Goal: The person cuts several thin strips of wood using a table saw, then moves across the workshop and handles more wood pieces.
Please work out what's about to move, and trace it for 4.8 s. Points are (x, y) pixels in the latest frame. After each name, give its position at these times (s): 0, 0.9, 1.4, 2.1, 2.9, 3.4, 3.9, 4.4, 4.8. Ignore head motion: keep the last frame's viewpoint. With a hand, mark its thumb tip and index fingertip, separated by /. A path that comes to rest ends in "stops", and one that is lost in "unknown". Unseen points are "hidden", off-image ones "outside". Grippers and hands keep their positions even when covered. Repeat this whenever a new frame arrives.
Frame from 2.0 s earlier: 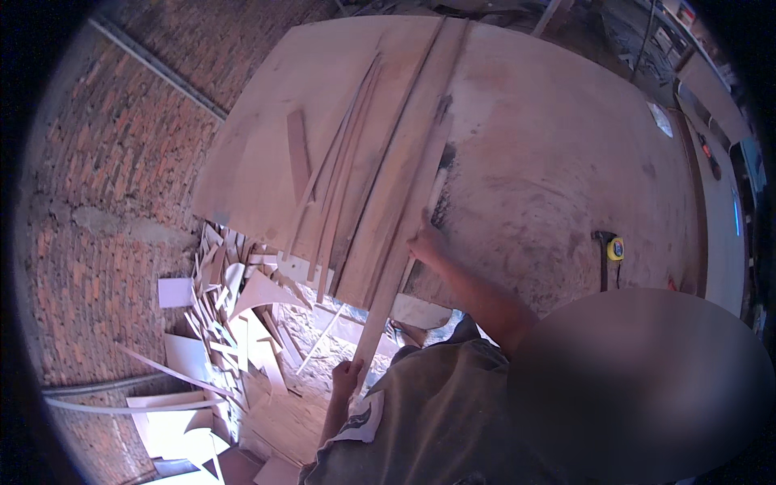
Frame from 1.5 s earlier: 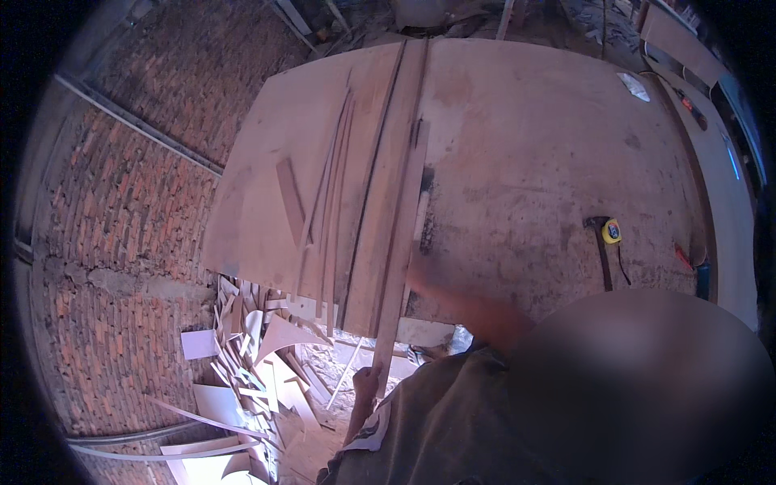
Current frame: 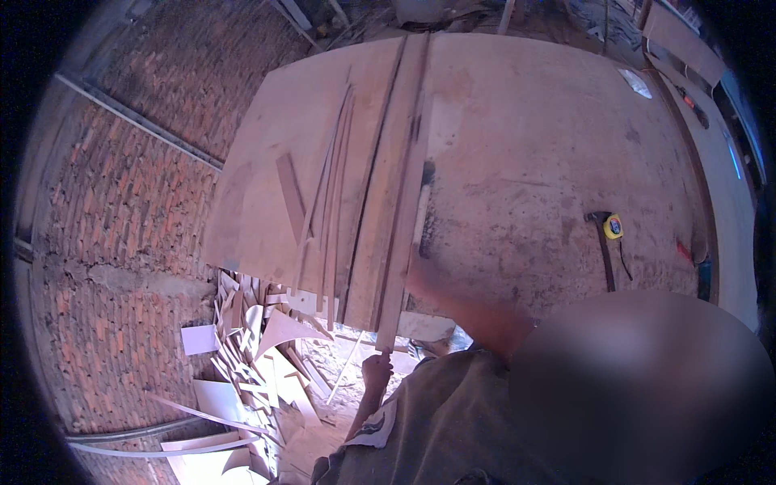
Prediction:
long flat wood strip: (409, 212) (404, 201) (414, 187) (416, 154) (422, 127) (423, 110) (422, 109) (424, 96) (427, 88)
left hand: (388, 349)/(391, 361) (392, 336)/(383, 334) (394, 332)/(399, 315) (393, 306)/(398, 290) (400, 237)/(405, 226) (405, 219)/(409, 207) (400, 224)/(399, 206) (330, 281)/(318, 268) (319, 278)/(308, 266)
right hand: (403, 273)/(417, 240) (406, 260)/(406, 246) (409, 290)/(411, 270) (411, 278)/(413, 257) (413, 241)/(415, 218) (420, 222)/(420, 214) (422, 207)/(422, 201) (426, 179)/(428, 175) (427, 162)/(429, 159)

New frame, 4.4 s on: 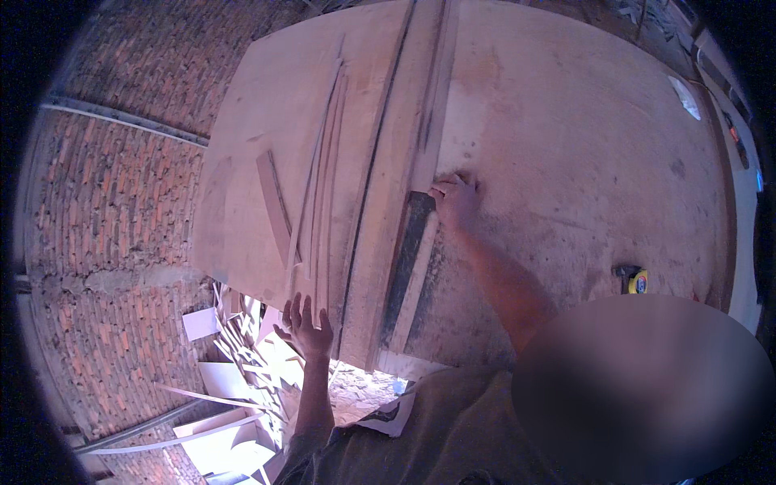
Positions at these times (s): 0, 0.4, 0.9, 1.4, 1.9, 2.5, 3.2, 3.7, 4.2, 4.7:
long flat wood strip: (438, 85) (442, 74) (446, 70) (440, 74) (444, 78) (472, 54) (480, 38) (489, 38) (480, 25) (507, 123)
thin wood offcut strip: hidden hidden hidden hidden hidden (432, 73) (418, 51) (420, 43) (333, 51) (312, 184)
left hand: (323, 311)/(310, 297) (311, 309)/(298, 297) (328, 95)/(332, 86) (424, 76)/(426, 70) (430, 73)/(429, 68) (433, 84)/(430, 69) (429, 45)/(425, 34) (431, 41)/(429, 37) (335, 66)/(327, 68) (329, 241)/(317, 235)
right hand: (435, 192)/(437, 186) (438, 170)/(439, 166) (437, 172)/(439, 168) (431, 179)/(433, 174) (436, 168)/(437, 165) (487, 110)/(486, 105) (476, 87)/(485, 83) (484, 84)/(493, 81) (503, 86)/(508, 85) (521, 239)/(521, 233)

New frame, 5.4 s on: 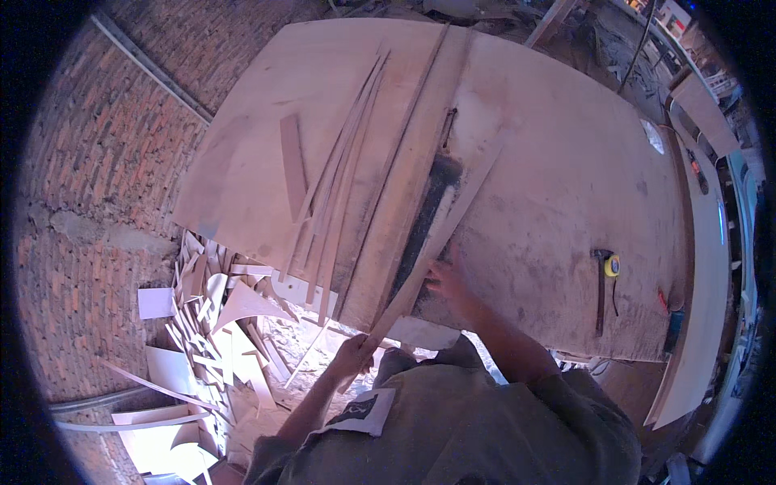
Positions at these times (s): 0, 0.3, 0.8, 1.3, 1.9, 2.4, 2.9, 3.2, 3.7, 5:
long flat wood strip: (434, 249) (412, 275) (398, 275) (405, 263) (408, 230) (401, 220) (400, 233) (399, 242) (413, 211) (426, 180)
left hand: (375, 341)/(375, 349) (368, 379)/(365, 387) (353, 399)/(352, 409) (358, 389)/(362, 401) (368, 350)/(367, 364) (354, 361)/(344, 368) (354, 374)/(344, 381) (358, 371)/(353, 382) (369, 343)/(361, 346) (383, 320)/(386, 302)
right hand: (431, 265)/(446, 249) (405, 298)/(423, 272) (395, 307)/(412, 275) (396, 300)/(414, 267) (404, 245)/(419, 218) (404, 247)/(415, 225) (391, 292)/(402, 270) (392, 282)/(408, 257) (407, 244)/(420, 211) (407, 241)/(421, 214)

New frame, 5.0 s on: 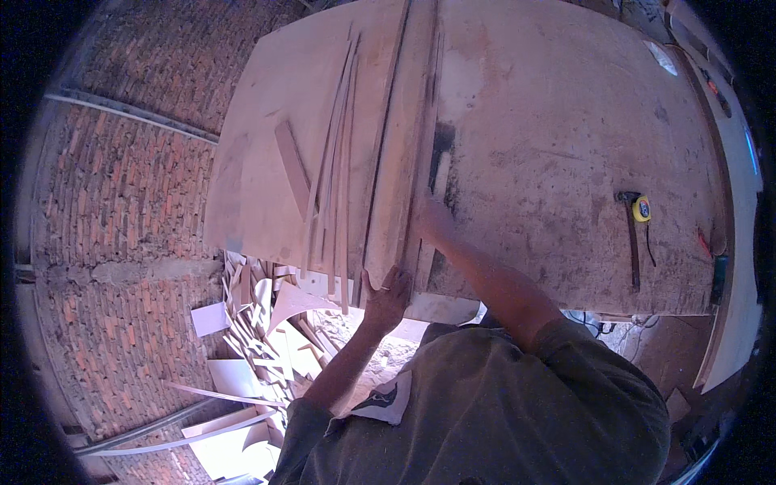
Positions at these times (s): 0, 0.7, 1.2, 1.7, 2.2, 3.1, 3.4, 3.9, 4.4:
long flat wood strip: (423, 152) (429, 104) (433, 81) (432, 70) (432, 74) (414, 236) (413, 235) (421, 258) (417, 257)
left hand: (407, 299)/(408, 281) (414, 241)/(416, 223) (419, 204)/(420, 184) (418, 200)/(420, 180) (411, 200)/(417, 178) (301, 226)/(289, 205) (378, 319)/(375, 323) (407, 360)/(414, 359) (402, 373)/(406, 378)
right hand: (419, 217)/(428, 187) (419, 218)/(420, 205) (421, 186)/(420, 172) (425, 179)/(424, 165) (418, 170)/(415, 173) (596, 228)/(563, 234) (457, 256)/(441, 239) (420, 245)/(430, 231) (420, 248)/(432, 217)

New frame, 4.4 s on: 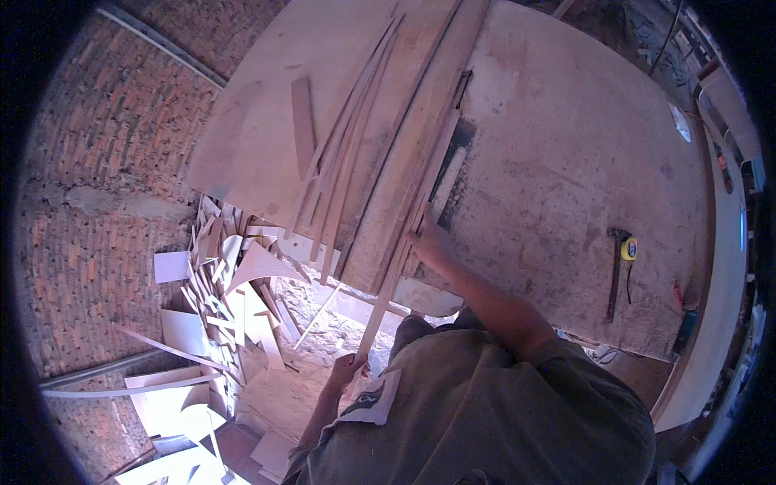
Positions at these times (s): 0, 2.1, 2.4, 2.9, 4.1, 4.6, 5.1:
long flat wood strip: (406, 242) (431, 170) (431, 167) (433, 160) (500, 211) (537, 226) (537, 226)
left hand: (366, 358)/(368, 363) (380, 298)/(370, 308) (378, 309)/(376, 318) (381, 307)/(379, 313) (312, 255)/(315, 254) (316, 238)/(300, 235) (326, 206)/(298, 191)
right hand: (412, 234)/(431, 206) (428, 180)/(447, 156) (427, 177)/(446, 154) (427, 173)/(443, 155) (544, 154)/(554, 150) (574, 336)/(575, 339) (541, 368)/(535, 376)

